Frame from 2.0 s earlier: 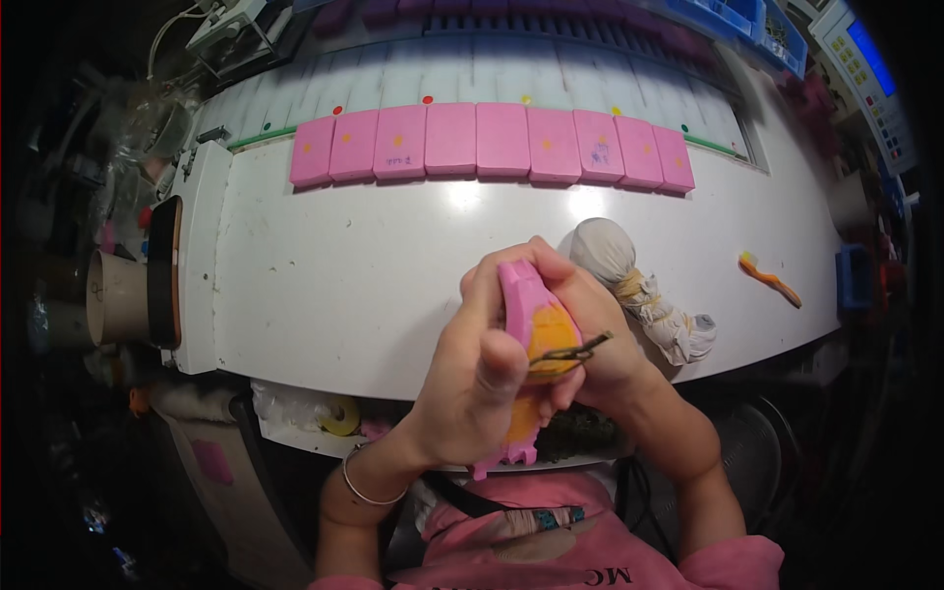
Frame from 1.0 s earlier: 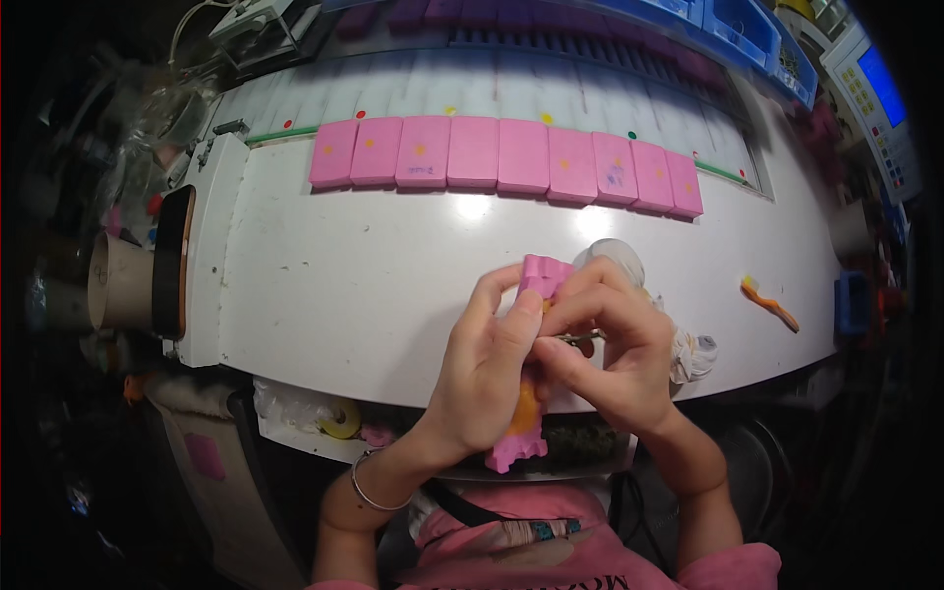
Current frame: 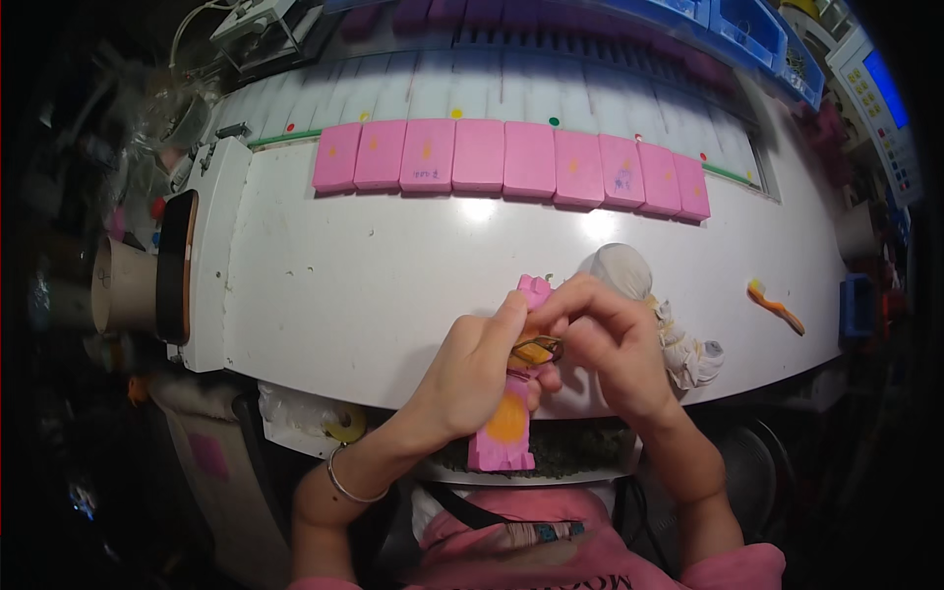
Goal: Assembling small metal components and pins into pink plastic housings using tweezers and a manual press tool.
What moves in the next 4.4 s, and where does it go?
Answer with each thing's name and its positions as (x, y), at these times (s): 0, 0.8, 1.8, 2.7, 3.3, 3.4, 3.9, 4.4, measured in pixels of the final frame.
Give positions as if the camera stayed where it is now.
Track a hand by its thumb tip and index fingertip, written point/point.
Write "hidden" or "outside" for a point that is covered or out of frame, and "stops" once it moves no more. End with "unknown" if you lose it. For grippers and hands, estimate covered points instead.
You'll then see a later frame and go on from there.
pink rubber mold with orange cavity: (515, 378) (514, 397) (510, 404) (535, 432) (572, 388) (555, 380) (536, 330) (554, 327)
thin green wax loop: (537, 351) (537, 388) (603, 365) (552, 373) (642, 312) (762, 166) hidden hidden
white cloth powder pouch: (652, 313) (652, 313) (652, 313) (652, 313) (652, 313) (652, 313) (652, 313) (630, 286)
left hand: (513, 291)/(553, 351) (489, 345)/(542, 398) (501, 336)/(531, 387) (564, 391)/(561, 373) (600, 344)/(589, 314) (571, 321)/(569, 309) (479, 230)/(548, 259) (512, 249)/(585, 286)
right hand: (563, 326)/(552, 317) (594, 317)/(591, 312) (615, 345)/(604, 347) (590, 382)/(590, 377) (684, 313)/(671, 315) (777, 166)/(769, 178) (666, 316)/(637, 323) (656, 340)/(634, 274)

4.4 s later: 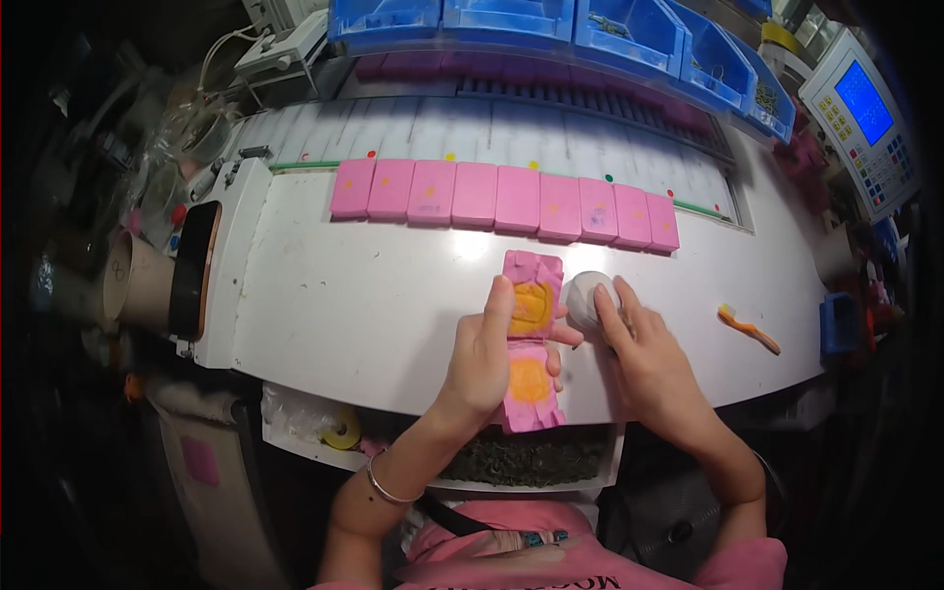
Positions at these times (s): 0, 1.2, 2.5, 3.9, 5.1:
pink rubber mold with orange cavity: (531, 341) (542, 318) (573, 351) hidden hidden
white cloth powder pouch: (602, 310) (599, 303) (646, 338) stops
row of pink rubber molds: (494, 68) (494, 68) (494, 68) (494, 68) (453, 78)
left hand: (495, 273)/(560, 308) (507, 268)/(552, 302) (556, 354)/(554, 300) (309, 123)/(292, 115) (407, 89)/(393, 70)
right hand: (626, 357)/(603, 297) (628, 365)/(603, 299) (579, 365)/(591, 332) (526, 480)/(489, 451) (493, 76)/(502, 65)

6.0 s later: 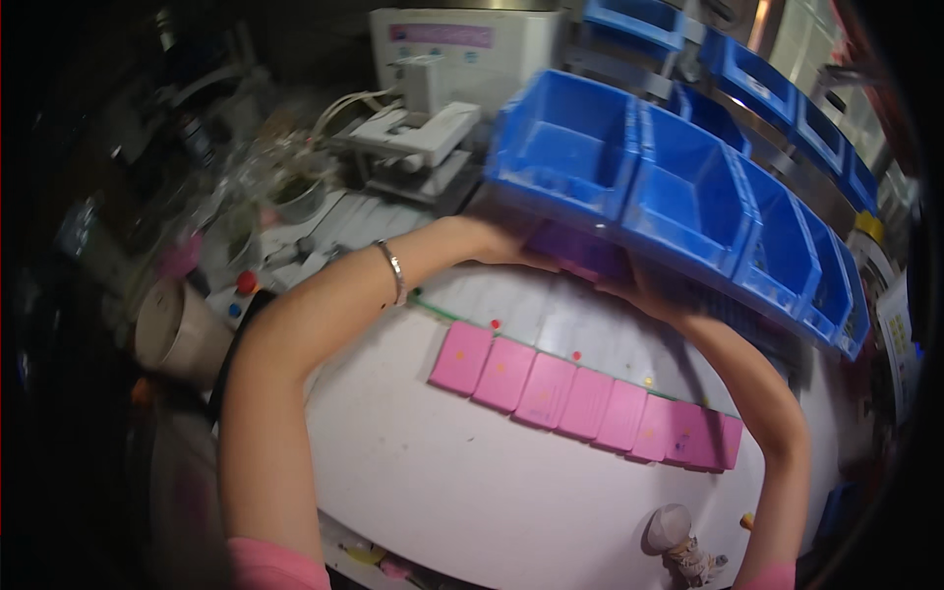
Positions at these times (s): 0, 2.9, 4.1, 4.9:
pink rubber mold block: (729, 442) (729, 448) (651, 546) (621, 578)
row of pink rubber molds: (578, 254) (732, 295) stops
right hand: (601, 289)/(619, 232) (702, 478)/(722, 449) (619, 571)/(693, 534) (636, 560)/(655, 542)

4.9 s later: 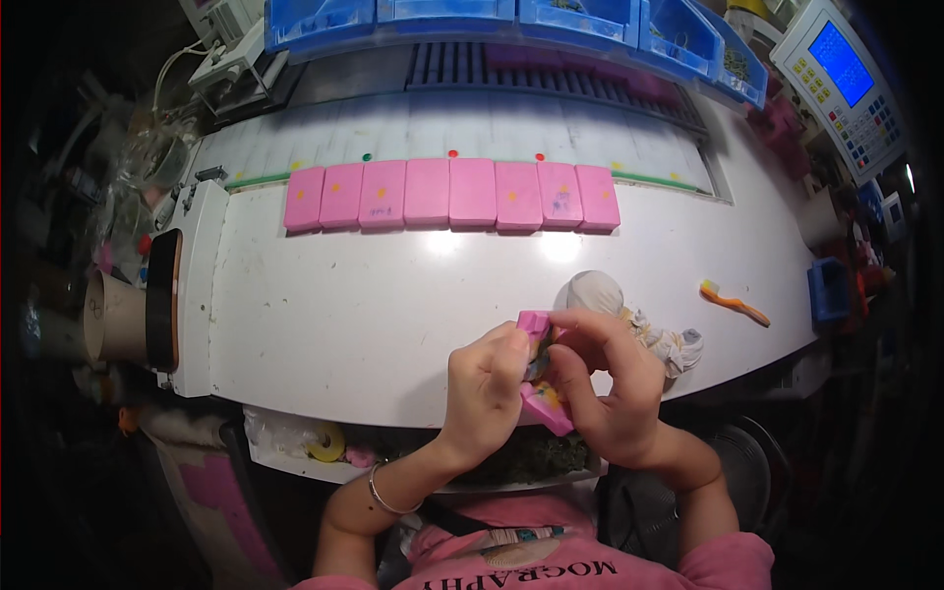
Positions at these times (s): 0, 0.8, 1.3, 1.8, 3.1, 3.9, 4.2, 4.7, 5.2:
pink rubber mold with orange cavity: hidden hidden hidden hidden hidden (239, 544) (284, 578) hidden hidden
pink rubber mold block: (541, 375) (504, 351) (501, 346) (519, 404) (425, 342) stops
small green wax ring: (540, 358) (497, 341) (512, 355) (542, 326) hidden hidden hidden hidden hidden
small pink and blue mold insert: (529, 373) (493, 357) (496, 357) (551, 325) (477, 304) stops
left hand: (516, 330)/(523, 368) (469, 313)/(499, 335) (467, 310)/(477, 346) (536, 344)/(548, 348) (372, 72)/(366, 72) (250, 543)/(232, 548) (283, 576)/(277, 589) (236, 499)/(221, 484) (482, 387)/(452, 304)
right hand: (555, 349)/(561, 315) (556, 371)/(552, 355) (524, 361)/(537, 343) (561, 312)/(549, 297) (504, 356)/(476, 336) (517, 346)/(445, 313) (509, 349)/(429, 316) (474, 237)/(457, 197) (513, 2)/outside

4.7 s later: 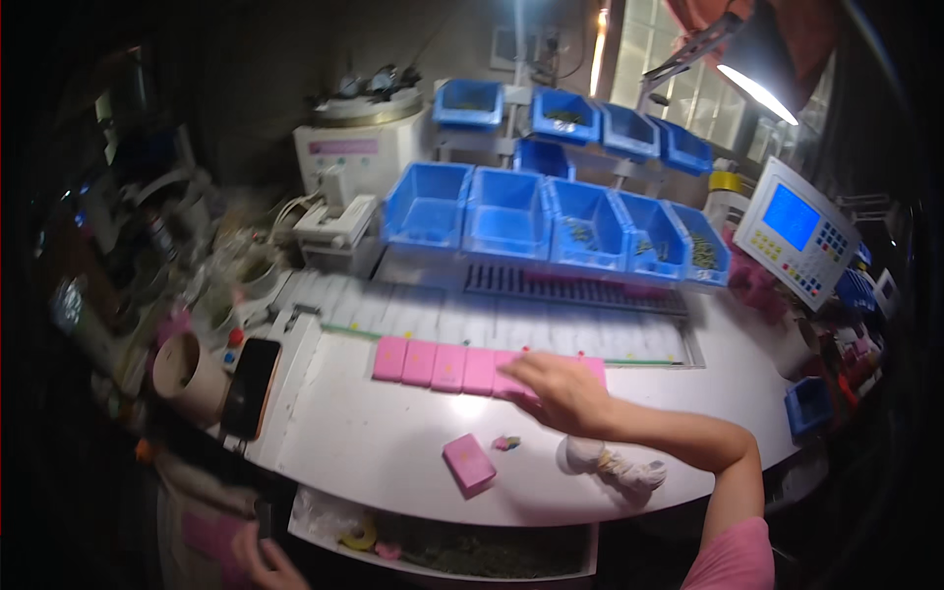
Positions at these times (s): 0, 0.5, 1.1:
left hand: (268, 545)/(257, 529) (500, 501)/(488, 441) (493, 216)/(465, 184)
right hand: (513, 397)/(506, 373) (551, 246)/(554, 236) (572, 134)/(568, 124)

